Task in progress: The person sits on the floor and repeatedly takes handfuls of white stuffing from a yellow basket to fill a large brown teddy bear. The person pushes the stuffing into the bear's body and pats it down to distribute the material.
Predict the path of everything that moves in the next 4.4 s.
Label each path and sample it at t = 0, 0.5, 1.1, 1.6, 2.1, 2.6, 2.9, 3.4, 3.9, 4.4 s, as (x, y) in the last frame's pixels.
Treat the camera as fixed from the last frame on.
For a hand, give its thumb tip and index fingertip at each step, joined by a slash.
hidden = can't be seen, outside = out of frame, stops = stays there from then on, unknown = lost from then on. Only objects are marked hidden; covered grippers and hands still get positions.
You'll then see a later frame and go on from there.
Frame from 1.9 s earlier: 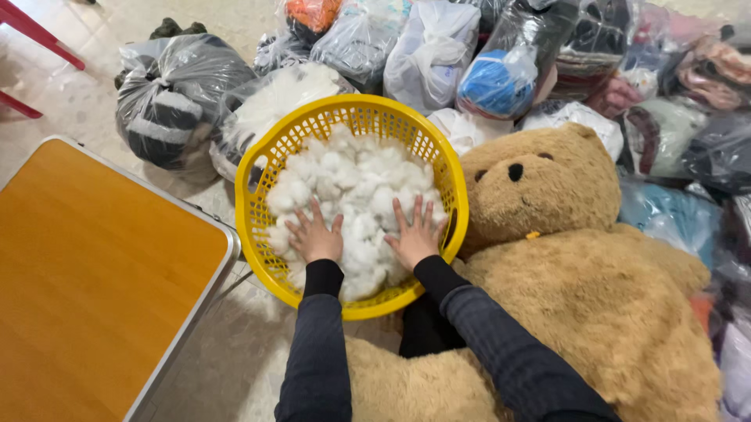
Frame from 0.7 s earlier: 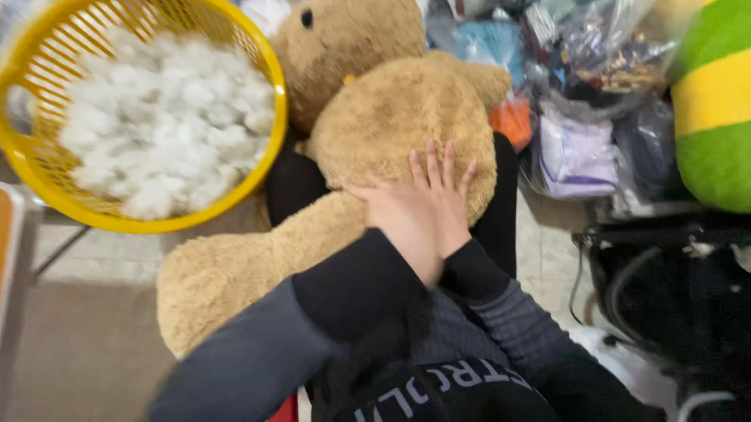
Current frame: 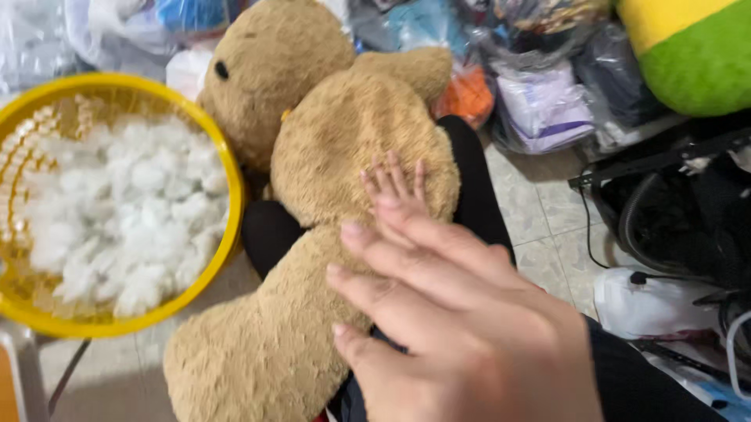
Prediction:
large brown teddy bear: (352, 152) (352, 152) (340, 137) stops
left hand: (343, 153)/(336, 124) (382, 162)/(360, 126) (377, 172)/(354, 139) (377, 182)/(347, 147) (364, 178)/(347, 143) (364, 181)/(343, 146) (362, 180)/(342, 146) (357, 176)/(344, 147) (356, 177)/(343, 146) (362, 176)/(336, 143)
right hand: (346, 322)/(350, 318) (355, 189)/(350, 140) (375, 189)/(372, 150) (395, 186)/(402, 173) (391, 185)/(386, 180) (382, 180)/(393, 175) (379, 180)/(388, 182) (390, 193)/(382, 194) (389, 190)/(382, 188) (378, 179)/(382, 175)

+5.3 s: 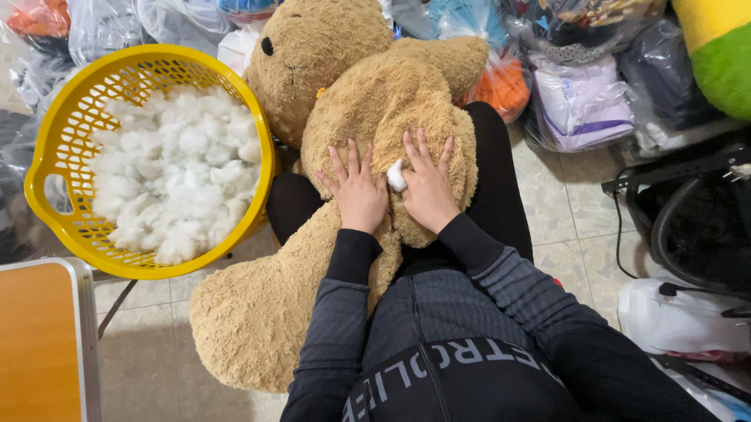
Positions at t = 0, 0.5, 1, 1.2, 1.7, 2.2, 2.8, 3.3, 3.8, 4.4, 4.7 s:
large brown teddy bear: (378, 135) (377, 135) (373, 139) (364, 144) (365, 140) (370, 141) (370, 141) (372, 140) (370, 142) stops
small white stuffing tuft: (397, 177) (406, 171) (394, 173) (345, 159) hidden hidden hidden hidden hidden hidden hidden
left hand: (386, 176)/(368, 144) (386, 175)/(376, 140) (379, 177)/(376, 170) (325, 164)/(330, 165) (328, 159)/(328, 148) (385, 178)/(386, 155) (394, 181)/(393, 160) (394, 183)/(398, 160) (400, 187)/(399, 166) (408, 188)/(408, 171) (380, 183)/(387, 176)
right hand: (405, 187)/(408, 186) (420, 181)/(405, 166) (399, 189)/(402, 167) (388, 192)/(394, 168) (404, 188)/(404, 182) (399, 184)/(392, 167) (412, 204)/(417, 186) (423, 199)/(432, 196) (416, 182)/(423, 178) (399, 187)/(403, 181) (408, 187)/(419, 148)

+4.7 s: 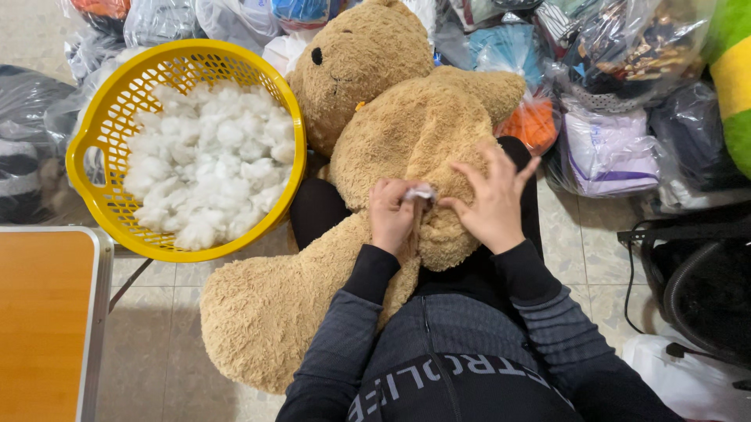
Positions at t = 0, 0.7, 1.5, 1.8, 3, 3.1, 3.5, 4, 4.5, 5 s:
larger white stuffing clump: (419, 193) (443, 206) (420, 195) (422, 194) (455, 206) (453, 205) (447, 209) (448, 208) (446, 201) (429, 197)
left hand: (412, 195)/(420, 189) (436, 212)/(442, 190) (413, 199)/(420, 185) (408, 194)/(416, 182) (448, 205)/(442, 195) (449, 206)/(440, 198) (446, 205)/(433, 203) (459, 212)/(446, 207) (455, 209)/(437, 209) (423, 195)/(416, 201)
right hand: (440, 203)/(456, 166) (469, 191)/(472, 158) (464, 212)/(474, 178) (479, 206)/(477, 176) (473, 185)/(454, 185) (476, 180)/(455, 182) (451, 193)/(447, 184) (470, 177)/(478, 170) (480, 163)/(490, 166) (473, 163)/(484, 172)

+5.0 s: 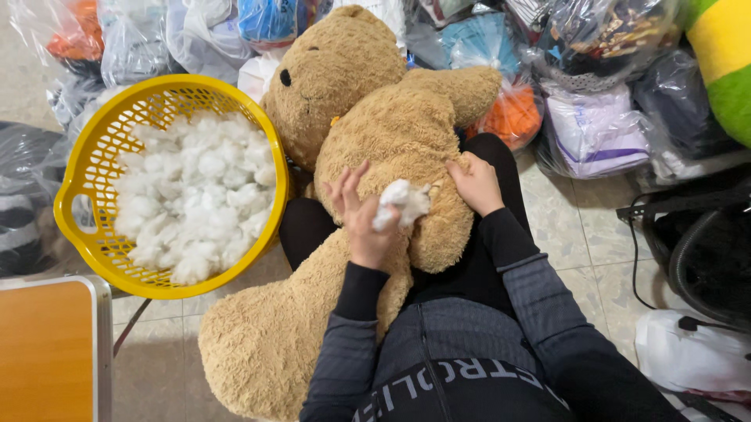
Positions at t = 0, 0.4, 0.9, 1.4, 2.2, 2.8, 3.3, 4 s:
large brown teddy bear: (385, 164) (380, 164) (380, 166) (374, 165) (372, 168) (381, 167) (375, 177) (376, 169)
larger white stuffing clump: (402, 204) (391, 203) (407, 214) (402, 202) (393, 202) (379, 202) (224, 209) hidden
left hand: (397, 203)/(390, 210) (379, 198)/(368, 169) (416, 238)/(421, 188) (399, 218)/(396, 194) (406, 212)/(401, 193) (382, 208)/(376, 186) (249, 204)/(222, 228) (414, 220)/(419, 205)
right hand: (448, 162)/(460, 169) (417, 205)/(418, 191) (428, 213)/(427, 211) (427, 203)/(419, 199) (411, 241)/(420, 214) (459, 238)/(465, 235) (413, 240)/(425, 232) (431, 214)/(418, 190)

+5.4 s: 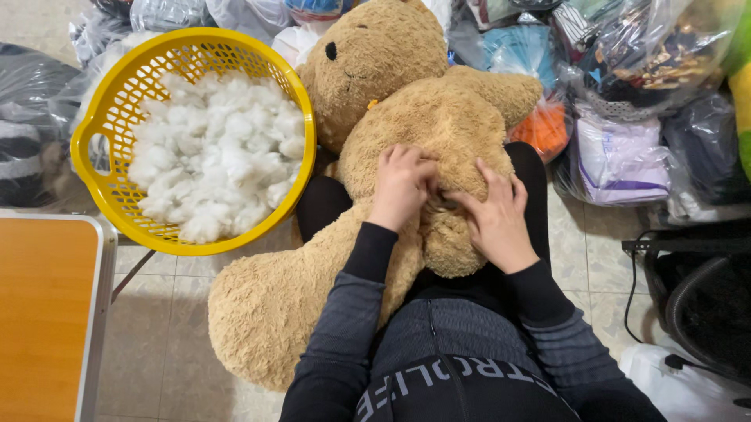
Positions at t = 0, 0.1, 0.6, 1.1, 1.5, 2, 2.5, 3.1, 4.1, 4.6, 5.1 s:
large brown teddy bear: (417, 152) (417, 155) (413, 152) (429, 145) (421, 144) (420, 146) (430, 148) (432, 146) (426, 145) stops
left hand: (426, 174)/(430, 177) (433, 193)/(434, 196) (441, 227)/(435, 217) (444, 197)/(446, 189) (458, 194)/(458, 180) (448, 190)/(445, 178) (484, 208)/(488, 183) (475, 213)/(471, 161) (458, 198)/(468, 171) (457, 168)/(463, 162) (467, 221)/(461, 196)
right hand: (470, 214)/(451, 193) (472, 214)/(461, 196) (480, 250)/(452, 205) (472, 164)/(475, 156) (518, 172)/(539, 138) (582, 167)/(584, 138) (493, 195)/(521, 166) (487, 183)/(481, 187) (492, 203)/(510, 201) (460, 202)/(495, 183) (482, 179)/(467, 172)

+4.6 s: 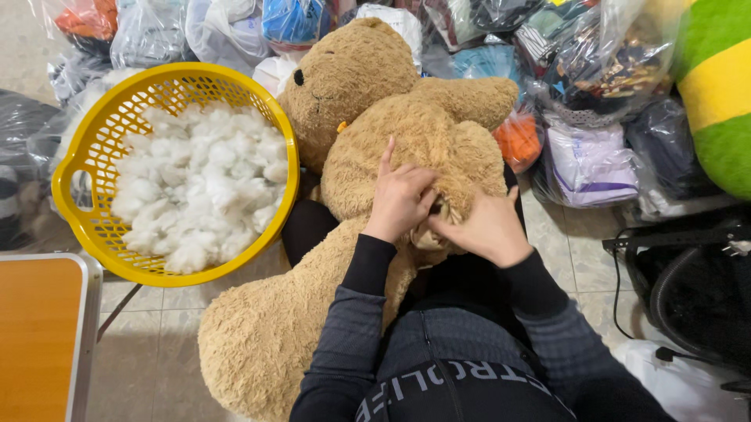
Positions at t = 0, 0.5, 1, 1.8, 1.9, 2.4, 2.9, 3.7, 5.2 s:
left hand: (431, 184)/(436, 178) (444, 235)/(437, 211) (434, 208)/(427, 188) (431, 190)/(425, 178) (430, 199)/(425, 187) (440, 261)/(426, 255) (408, 212)/(391, 215) (403, 214)/(404, 221) (414, 224)/(414, 214)
right hand: (437, 217)/(469, 196) (459, 192)/(445, 187) (450, 213)/(435, 204) (437, 203)/(447, 194) (435, 199)/(445, 194) (441, 190)/(450, 189) (435, 193)/(441, 191) (442, 206)/(437, 197) (434, 228)/(428, 196)

